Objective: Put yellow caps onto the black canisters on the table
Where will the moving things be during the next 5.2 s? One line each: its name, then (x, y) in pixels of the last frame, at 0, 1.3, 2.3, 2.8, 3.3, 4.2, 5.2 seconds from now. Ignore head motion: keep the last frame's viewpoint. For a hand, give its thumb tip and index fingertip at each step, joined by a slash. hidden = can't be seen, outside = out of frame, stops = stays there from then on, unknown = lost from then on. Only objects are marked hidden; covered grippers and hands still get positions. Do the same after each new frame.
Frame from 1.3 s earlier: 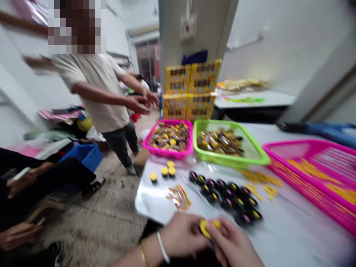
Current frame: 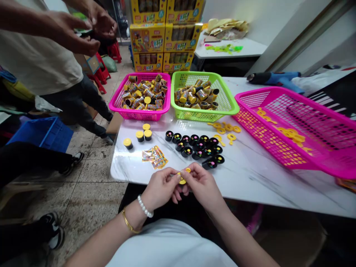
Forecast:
black canister: (181, 183) (179, 189) (131, 167) stops
yellow cap: (182, 179) (180, 187) (130, 164) stops
black canister: (169, 136) (169, 136) (169, 136) (168, 138) (176, 174) (179, 188) (175, 185)
yellow cap: hidden hidden hidden (236, 166) (218, 172) (179, 185) (177, 184)
left hand: (185, 176)/(183, 181) (177, 196)/(180, 190) (137, 169)/(130, 159) (165, 144)/(166, 129) (172, 177)/(174, 170) (180, 176)/(179, 182) (179, 186)/(177, 178)
right hand: (180, 172)/(184, 178) (179, 194)/(177, 183) (224, 141)/(219, 137) (235, 175)/(235, 168) unknown

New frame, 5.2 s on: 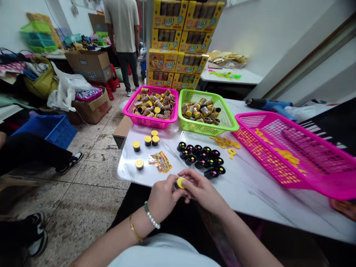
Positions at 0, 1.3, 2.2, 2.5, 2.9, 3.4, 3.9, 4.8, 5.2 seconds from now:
black canister: (140, 166) (142, 142) (145, 140) stops
yellow cap: (139, 163) (142, 138) (145, 137) stops
black canister: (179, 185) (159, 147) (148, 179) (144, 155) (145, 149) stops
yellow cap: (181, 182) (159, 144) (148, 176) (145, 152) (144, 146) stops
black canister: (184, 155) (184, 155) (184, 155) (184, 155) (184, 155) (184, 155) (185, 151) (183, 177) (183, 175)
yellow cap: (231, 152) (231, 152) (231, 152) (231, 152) (231, 152) (241, 168) (240, 177) (186, 175) (186, 175)
black canister with yellow cap: (136, 146) (141, 133) (144, 132) stops
left hand: (181, 186)/(180, 179) (144, 148)/(140, 131) (144, 175)/(147, 172) (141, 155)/(143, 154) (163, 160)/(158, 158) (195, 166)/(186, 160) (193, 162)/(185, 161) (187, 182)/(186, 178) (186, 182)/(188, 179)
right hand: (179, 177)/(178, 174) (156, 145)/(163, 126) (145, 169)/(147, 167) (189, 175)/(186, 171) (245, 151)/(240, 150) (234, 167)/(239, 170) (239, 176)/(240, 174) (184, 172)/(182, 171) (183, 168)/(187, 174)

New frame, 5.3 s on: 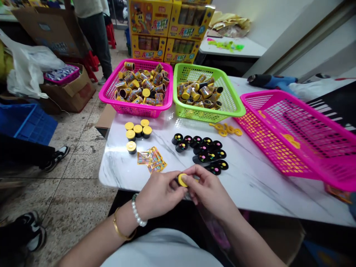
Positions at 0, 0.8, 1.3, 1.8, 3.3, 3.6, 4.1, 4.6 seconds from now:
black canister: (180, 182) (181, 183) (180, 184) (159, 133) stops
yellow cap: (183, 180) (184, 181) (183, 180) (158, 129) stops
black canister: (181, 146) (181, 146) (181, 146) hidden (177, 177) (178, 179) (177, 181) (180, 185)
yellow cap: hidden hidden hidden hidden (194, 192) (182, 177) (181, 180) (182, 183)
left hand: (185, 184)/(189, 184) (183, 187)/(185, 181) (179, 186)/(183, 181) (173, 181)/(170, 170) (175, 183)/(176, 175) (175, 183)/(178, 175) (177, 183)/(180, 175) (180, 175)/(179, 179)
right hand: (180, 174)/(184, 177) (197, 182)/(189, 181) (178, 184)/(181, 178) (155, 134)/(160, 130) (197, 190)/(186, 185) (179, 173)/(178, 167) (179, 174)/(178, 175) (182, 173)/(179, 175)

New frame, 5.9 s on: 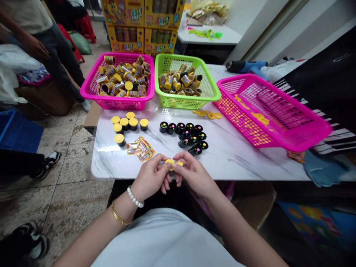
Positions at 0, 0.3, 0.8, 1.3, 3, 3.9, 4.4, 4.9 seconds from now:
black canister: (170, 168) (169, 168) (171, 172) (169, 168) (150, 119) stops
yellow cap: (170, 163) (169, 164) (172, 169) (173, 167) (149, 116) stops
black canister: (164, 127) (164, 127) (164, 127) (164, 127) (164, 127) (166, 150) (170, 160) (168, 154)
left hand: (175, 164)/(172, 166) (175, 176)/(172, 165) (172, 175)/(171, 168) (169, 174)/(165, 163) (168, 168)/(166, 167) (165, 151)/(166, 146) (170, 164)/(172, 155) (169, 160)/(169, 152)
right hand: (171, 164)/(174, 162) (184, 165)/(177, 164) (173, 166)/(174, 164) (170, 173)/(169, 168) unknown

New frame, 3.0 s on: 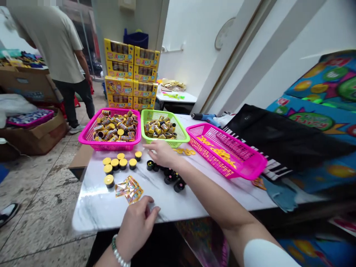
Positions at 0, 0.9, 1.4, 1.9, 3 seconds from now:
black canister: (150, 165) (154, 186) (157, 196) (155, 190) (166, 203)
yellow cap: hidden hidden (181, 148) hidden (196, 154)
left hand: (156, 206)/(154, 205) (153, 187)/(154, 182) (158, 201)/(159, 192) (157, 197)/(157, 188) (167, 205)/(166, 195)

